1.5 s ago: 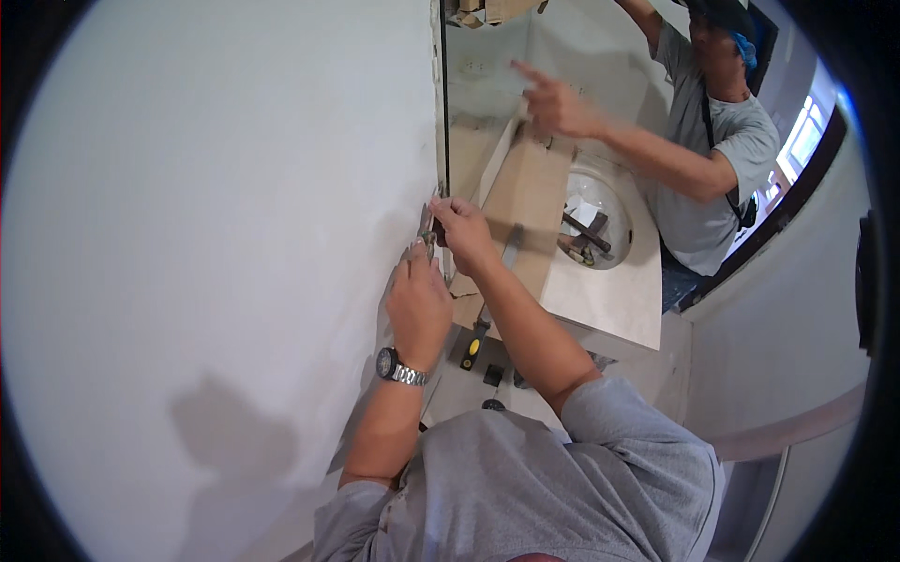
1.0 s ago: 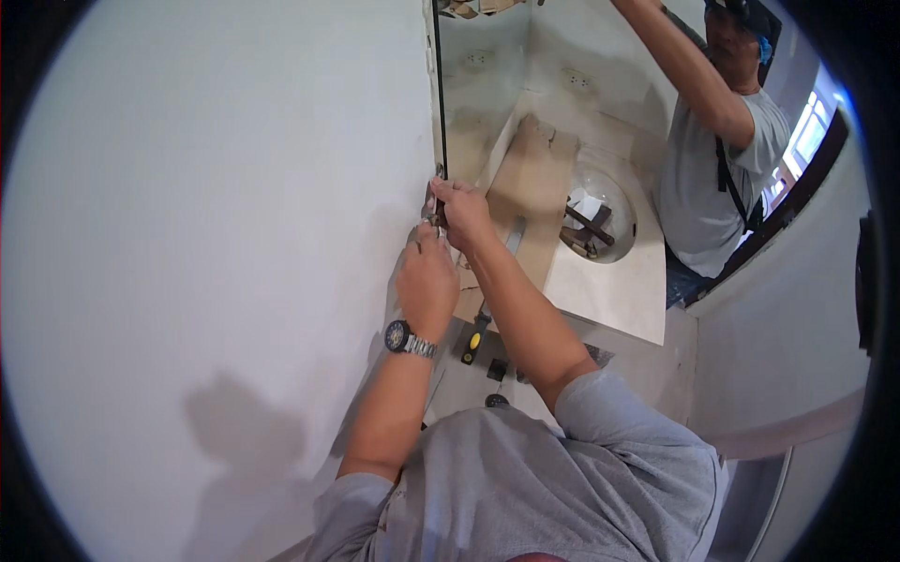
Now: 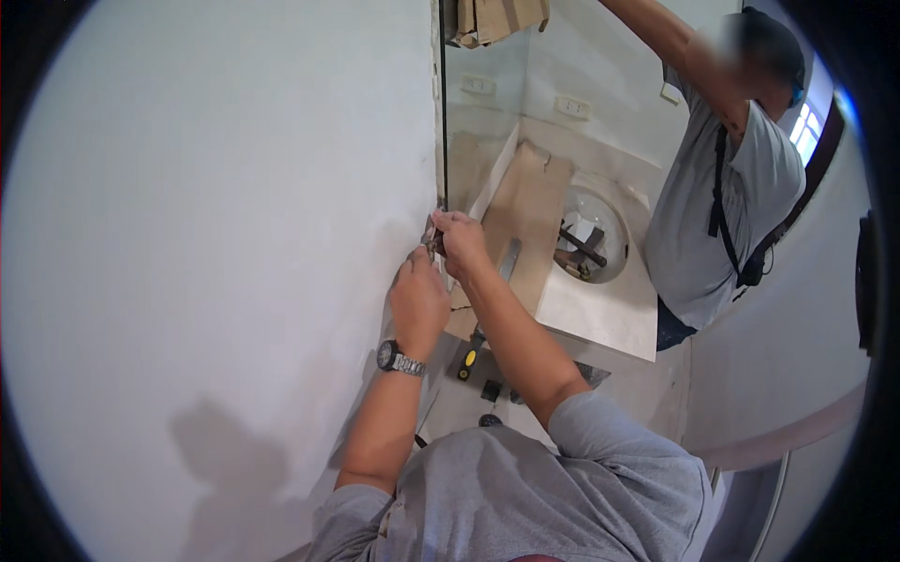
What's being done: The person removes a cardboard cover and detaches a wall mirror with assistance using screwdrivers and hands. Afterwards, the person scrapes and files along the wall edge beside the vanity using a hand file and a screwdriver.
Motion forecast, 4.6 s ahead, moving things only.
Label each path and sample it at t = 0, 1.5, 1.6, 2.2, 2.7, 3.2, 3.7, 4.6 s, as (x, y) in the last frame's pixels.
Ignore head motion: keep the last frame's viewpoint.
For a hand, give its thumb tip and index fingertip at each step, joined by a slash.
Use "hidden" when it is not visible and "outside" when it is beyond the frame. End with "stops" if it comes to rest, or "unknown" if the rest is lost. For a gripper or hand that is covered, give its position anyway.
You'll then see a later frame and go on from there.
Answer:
left hand: (436, 269)/(424, 249) (433, 277)/(421, 251) (435, 276)/(425, 254) (447, 263)/(436, 239) (435, 283)/(424, 256) (439, 280)/(428, 255) (443, 287)/(433, 262) (442, 259)/(427, 242)
right hand: (435, 209)/(433, 219) (432, 228)/(425, 239) (433, 229)/(430, 239) (446, 215)/(442, 223) (432, 235)/(428, 240) (438, 235)/(435, 246) (439, 238)/(436, 249) (435, 223)/(427, 235)

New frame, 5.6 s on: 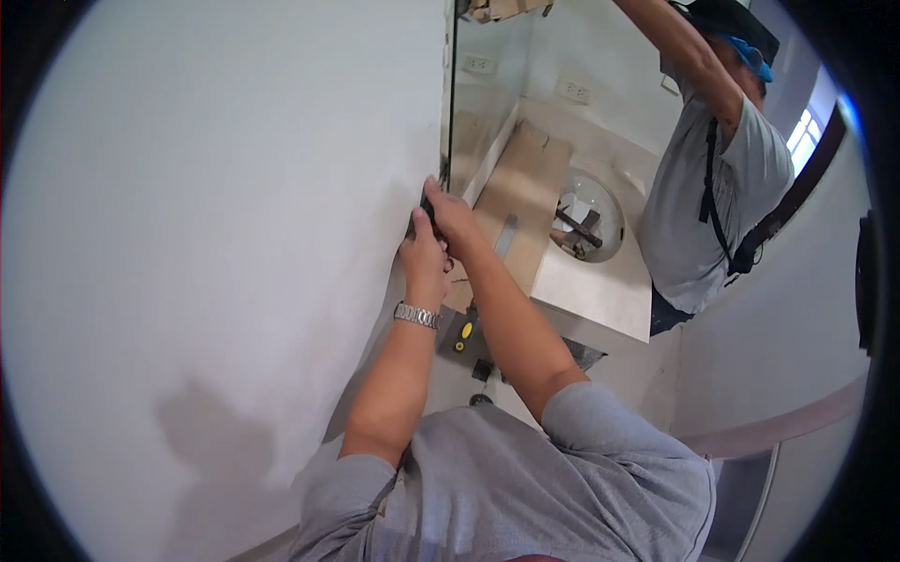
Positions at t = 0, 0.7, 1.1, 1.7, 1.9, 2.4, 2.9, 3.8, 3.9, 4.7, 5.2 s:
green-handled screwdriver: (427, 208) (420, 209) (417, 209) (417, 199) (409, 206) (426, 201) (437, 206) (428, 222) (427, 227) (431, 210) (423, 210)
left hand: (417, 211)/(441, 227) (410, 217)/(429, 228) (406, 216)/(427, 224) (407, 213)/(423, 231) (418, 217)/(417, 244) (288, 425)/(291, 432) (329, 410)/(317, 413) (404, 328)/(405, 326) (420, 293)/(424, 291) (429, 232)/(430, 231) (427, 230)/(423, 227)
right hand: (433, 179)/(422, 204) (418, 190)/(413, 204) (415, 192)/(412, 211) (413, 185)/(408, 208) (418, 178)/(408, 197) (433, 172)/(425, 188) (424, 195)/(427, 210) (427, 206)/(423, 215) (425, 212)/(422, 221) (434, 189)/(428, 197) (427, 181)/(423, 194)

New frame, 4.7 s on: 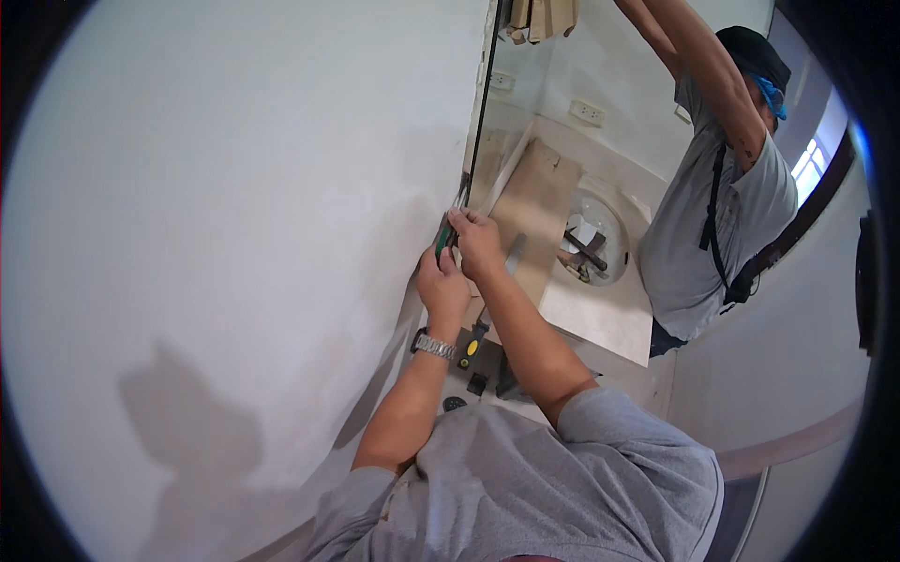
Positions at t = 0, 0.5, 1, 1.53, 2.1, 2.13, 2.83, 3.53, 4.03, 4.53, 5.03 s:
green-handled screwdriver: (449, 229) (444, 230) (452, 199) (451, 216) (455, 174) (457, 173) (464, 154) (465, 140) (465, 141) (464, 120) (458, 143)
left hand: (447, 250)/(447, 249) (448, 250)/(443, 246) (455, 210)/(441, 221) (458, 257)/(438, 232) (448, 222)/(446, 205) (448, 221)/(445, 206) (449, 187)/(450, 172) (444, 173)/(449, 148) (456, 175)/(458, 157) (452, 150)/(454, 126) (443, 168)/(442, 148)
right hand: (454, 208)/(446, 216) (449, 201)/(443, 213) (453, 172)/(444, 194) (451, 189)/(441, 209) (448, 166)/(440, 183) (450, 165)/(439, 181) (452, 145)/(443, 163) (450, 130)/(438, 148) (453, 133)/(442, 149) (453, 110)/(444, 128) (446, 133)/(429, 153)

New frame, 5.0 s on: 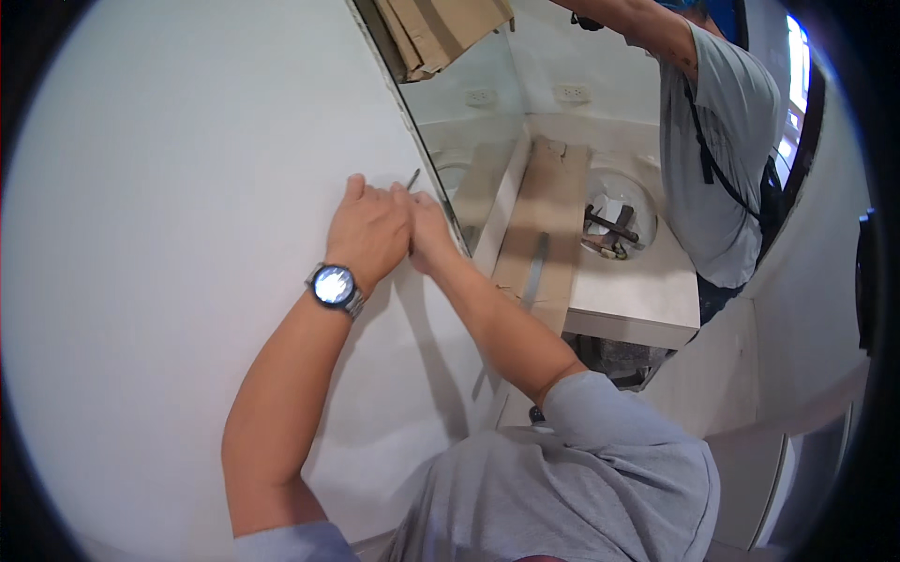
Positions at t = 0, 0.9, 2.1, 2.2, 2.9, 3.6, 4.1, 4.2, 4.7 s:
green-handled screwdriver: (409, 185) (421, 241) (453, 265) (456, 260) (456, 267) (458, 259) (454, 262) (458, 261) (450, 247)
left hand: (396, 213)/(394, 197) (416, 276)/(412, 275) (446, 296)/(443, 284) (451, 287)/(449, 276) (458, 294)/(452, 281) (455, 288)/(451, 274) (464, 284)/(459, 274) (461, 283)/(457, 273) (451, 275)/(447, 261)
right hand: (400, 181)/(397, 200) (408, 244)/(417, 258) (444, 263)/(445, 276) (449, 256)/(450, 269) (452, 267)/(453, 272) (453, 257)/(452, 264) (456, 254)/(454, 260) (458, 255)/(456, 264) (451, 242)/(449, 251)

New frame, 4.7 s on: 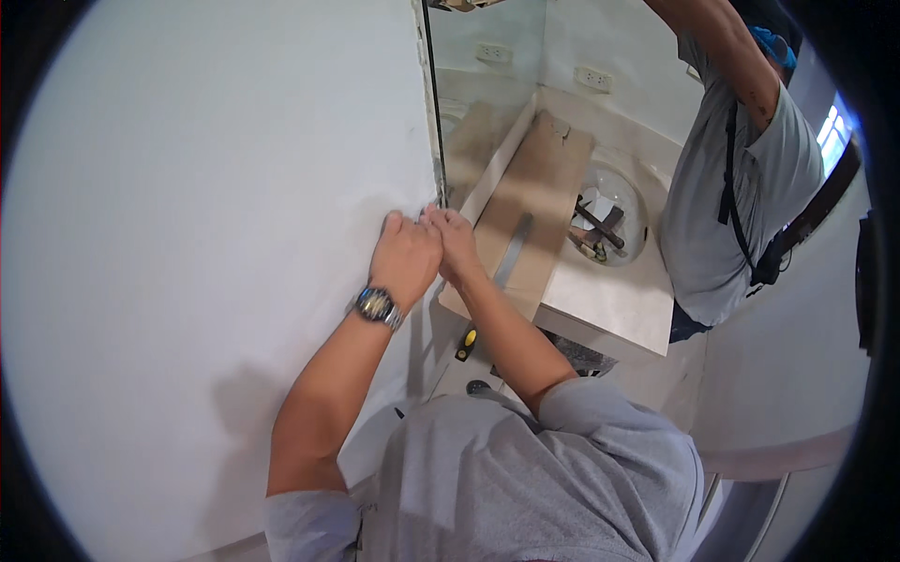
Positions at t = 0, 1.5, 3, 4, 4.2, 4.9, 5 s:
green-handled screwdriver: (429, 212) (425, 247) (576, 284) stops
left hand: (424, 246)/(422, 227) (423, 290)/(420, 266) (510, 331)/(505, 320) (526, 313)/(522, 309) (520, 314)/(516, 310) (530, 321)/(527, 320) (534, 314)/(531, 309)
right hand: (431, 205)/(426, 215) (411, 251)/(412, 263) (561, 290)/(572, 290) (601, 211)/(602, 219) (589, 186)/(589, 193) (539, 143)/(542, 153) (559, 141)/(560, 148)

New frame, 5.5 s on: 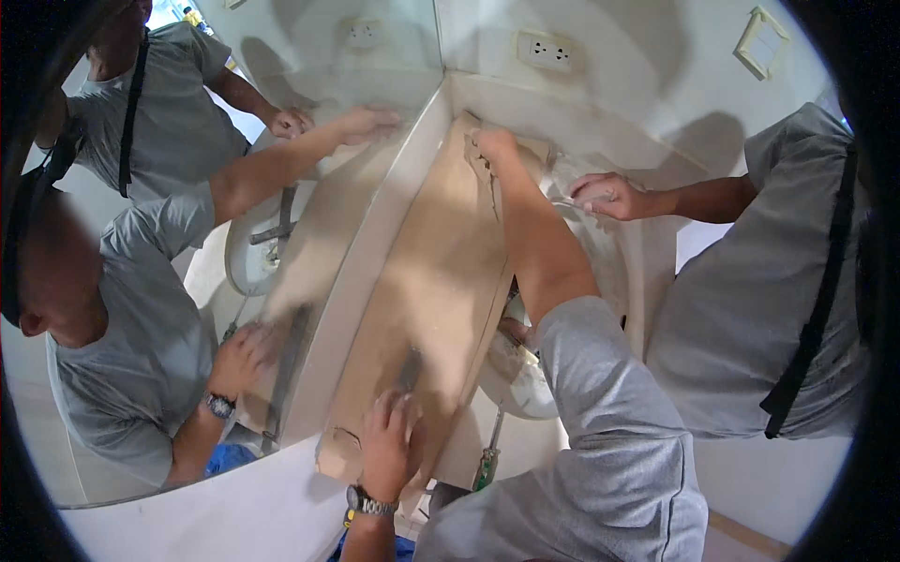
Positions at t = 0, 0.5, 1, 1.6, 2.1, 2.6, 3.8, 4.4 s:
hand file with yellow and black handle: (405, 382) hidden hidden hidden hidden hidden (370, 450) (373, 427)
small torn cardboard piece: (477, 159) (465, 136) (451, 140) (458, 135) (470, 107) outside (540, 438) (486, 494)
left hand: (419, 423)/(407, 398) (465, 339)/(436, 299) (454, 340)/(425, 302) (461, 341)/(431, 303) (462, 343)/(432, 300) (456, 338)/(431, 298) (365, 499)/(347, 478) (361, 463)/(348, 450)
right hand: (471, 136)/(483, 139) (448, 131)/(462, 138) (445, 152)/(455, 148) (458, 142)/(467, 138) (489, 96)/(489, 95) outside/(564, 8) (533, 456)/(537, 441) (485, 508)/(488, 494)

